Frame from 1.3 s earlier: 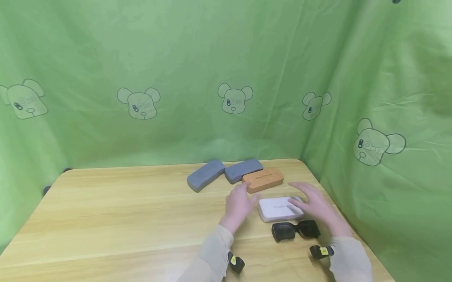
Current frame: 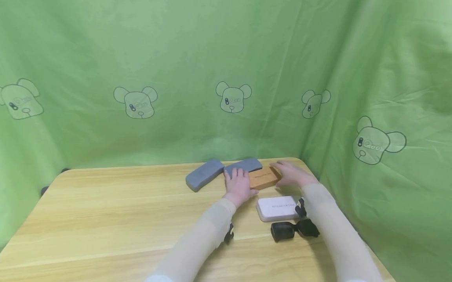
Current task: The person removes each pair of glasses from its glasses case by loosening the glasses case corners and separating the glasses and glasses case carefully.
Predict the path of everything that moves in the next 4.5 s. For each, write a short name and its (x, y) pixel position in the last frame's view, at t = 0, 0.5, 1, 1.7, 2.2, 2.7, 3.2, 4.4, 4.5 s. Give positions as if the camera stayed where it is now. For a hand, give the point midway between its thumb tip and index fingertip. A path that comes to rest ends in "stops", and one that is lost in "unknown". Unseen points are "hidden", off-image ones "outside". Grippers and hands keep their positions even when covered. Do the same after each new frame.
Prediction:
orange glasses case: (261, 179) (258, 180) (259, 180) (264, 178) (265, 177) (260, 177) (250, 183) (232, 204) (232, 204)
left hand: (263, 180) (262, 181) (262, 181) (263, 177) (261, 179) (256, 179) (245, 185) (228, 204) (228, 205)
right hand: (284, 174) (281, 175) (281, 176) (285, 175) (286, 175) (282, 175) (272, 181) (254, 201) (254, 202)

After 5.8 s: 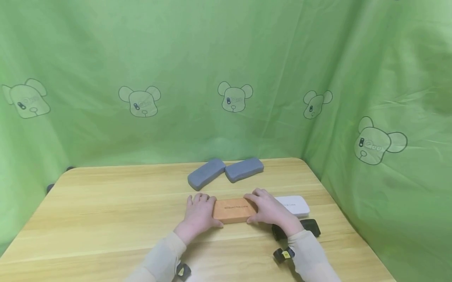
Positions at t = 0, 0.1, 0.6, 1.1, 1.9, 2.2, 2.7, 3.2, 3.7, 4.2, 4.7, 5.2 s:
left hand: (231, 211) (231, 211) (229, 207) (226, 199) (232, 210) stops
right hand: (256, 208) (257, 207) (257, 206) (250, 198) (246, 208) (247, 209) (246, 209) (247, 205) (247, 201) (247, 199) (246, 197) (247, 193)

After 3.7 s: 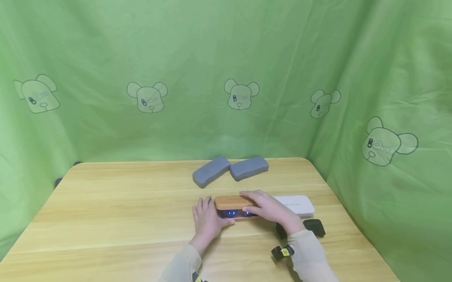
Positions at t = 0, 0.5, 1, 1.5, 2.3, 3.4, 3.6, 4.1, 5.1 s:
right hand: (252, 199) (252, 197) (251, 195) (252, 191) (258, 185) (248, 206) (248, 207) (250, 206) (251, 205)

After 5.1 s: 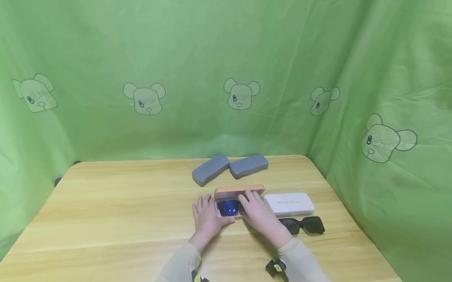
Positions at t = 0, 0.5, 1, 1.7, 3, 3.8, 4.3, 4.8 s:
blue-lens sunglasses: (239, 207) (240, 207) (241, 207) (244, 206) (253, 217) (252, 229) stops
right hand: (252, 203) (253, 204) (254, 204) (255, 204) (266, 214) (265, 224) stops

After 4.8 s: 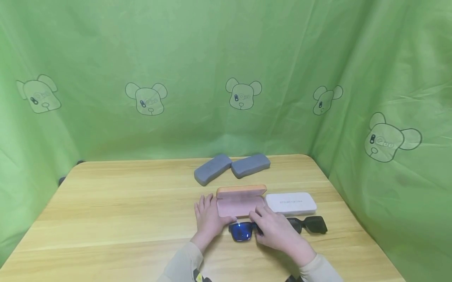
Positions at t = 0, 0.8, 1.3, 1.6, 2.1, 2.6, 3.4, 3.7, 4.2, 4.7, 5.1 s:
right hand: (268, 226) (266, 226) (264, 214) (261, 204) (256, 194) (255, 188) (249, 183) (249, 184) (249, 188) (249, 194) (249, 196)

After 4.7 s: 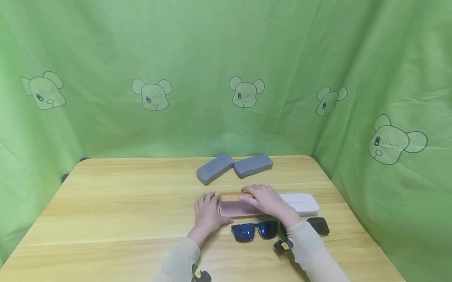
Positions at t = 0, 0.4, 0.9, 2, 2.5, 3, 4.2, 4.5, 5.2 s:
left hand: (237, 206) (238, 207) (237, 206) (237, 207) (238, 207) (238, 204) (245, 177) (250, 171) (258, 161)
right hand: (251, 193) (251, 196) (252, 199) (252, 204) (253, 204) (258, 196) (274, 171) (275, 164) (274, 161)

